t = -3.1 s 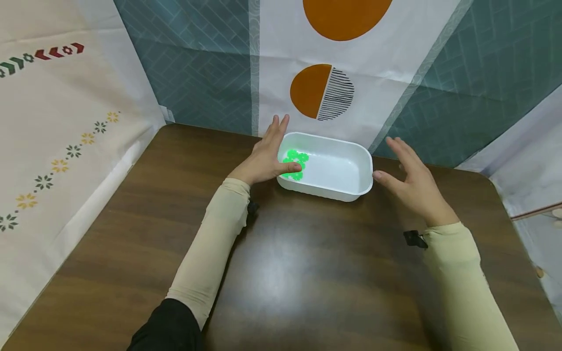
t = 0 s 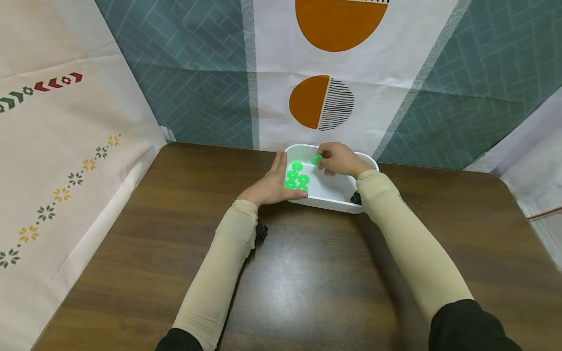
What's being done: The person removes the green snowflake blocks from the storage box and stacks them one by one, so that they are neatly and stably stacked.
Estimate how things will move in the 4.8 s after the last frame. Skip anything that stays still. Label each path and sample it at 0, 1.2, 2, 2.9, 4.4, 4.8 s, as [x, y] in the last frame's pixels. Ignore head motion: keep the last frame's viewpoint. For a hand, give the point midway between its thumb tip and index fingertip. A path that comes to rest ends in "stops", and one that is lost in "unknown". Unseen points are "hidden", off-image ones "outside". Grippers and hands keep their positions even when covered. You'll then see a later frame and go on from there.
green snowflake block: [317, 161] [366, 156] [393, 169] [390, 186] stops
right hand: [316, 163] [361, 152] [387, 167] [387, 182] [387, 186] [386, 187]

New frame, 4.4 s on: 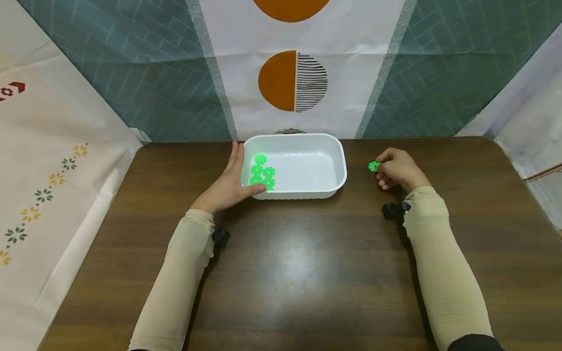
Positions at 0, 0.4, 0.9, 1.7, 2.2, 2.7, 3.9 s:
right hand: [372, 164] [372, 166] [373, 165] [355, 140] [342, 129] [324, 124] [278, 144]

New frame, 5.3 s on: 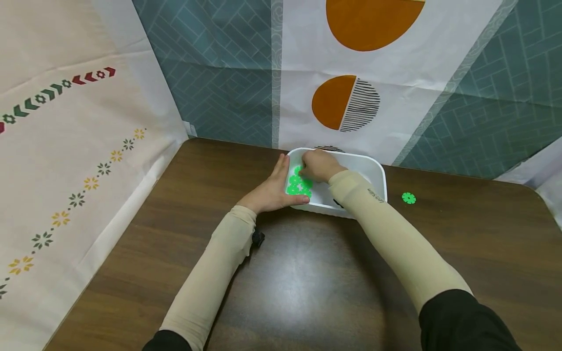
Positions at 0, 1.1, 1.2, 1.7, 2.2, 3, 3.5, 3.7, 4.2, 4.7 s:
green snowflake block: [299, 171] [312, 155] [316, 153] [341, 146] [362, 144] [411, 172] [412, 191] stops
right hand: [301, 174] [310, 159] [314, 157] [337, 147] [358, 146] [407, 170] [411, 187] stops

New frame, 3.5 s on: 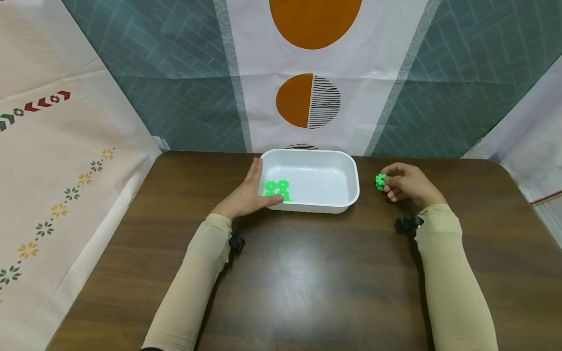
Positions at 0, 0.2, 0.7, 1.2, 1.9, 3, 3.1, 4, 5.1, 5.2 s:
right hand: [381, 176] [382, 178] [382, 180] [382, 180] [381, 180] [383, 177] [383, 176] [351, 145] [297, 158] [295, 162]

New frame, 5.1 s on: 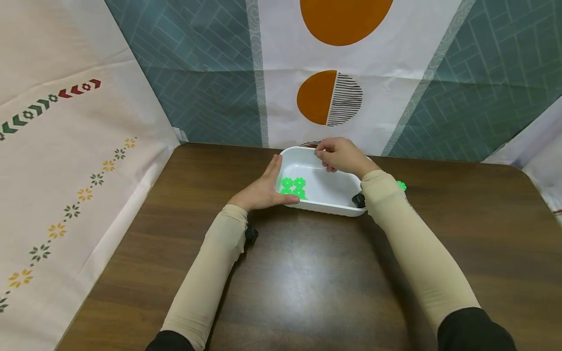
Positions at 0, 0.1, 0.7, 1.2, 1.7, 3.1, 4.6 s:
green snowflake block: [299, 182] [299, 182] [299, 182] [303, 179] [305, 178] [341, 148] [405, 169]
right hand: [315, 156] [312, 159] [298, 175] [300, 176] [302, 177] [336, 150] [403, 167]

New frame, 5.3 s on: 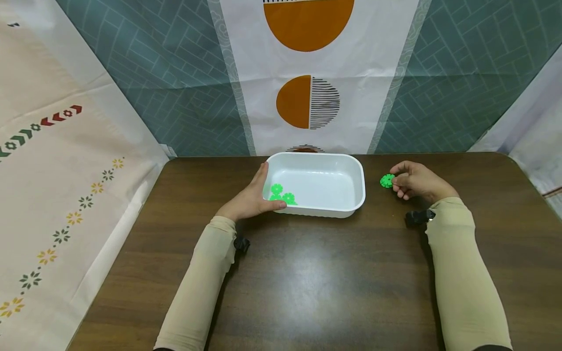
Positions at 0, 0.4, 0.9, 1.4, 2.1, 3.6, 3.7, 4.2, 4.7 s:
right hand: [390, 177] [389, 179] [388, 177] [387, 177] [387, 178] [389, 177] [389, 174] [359, 150] [316, 146]

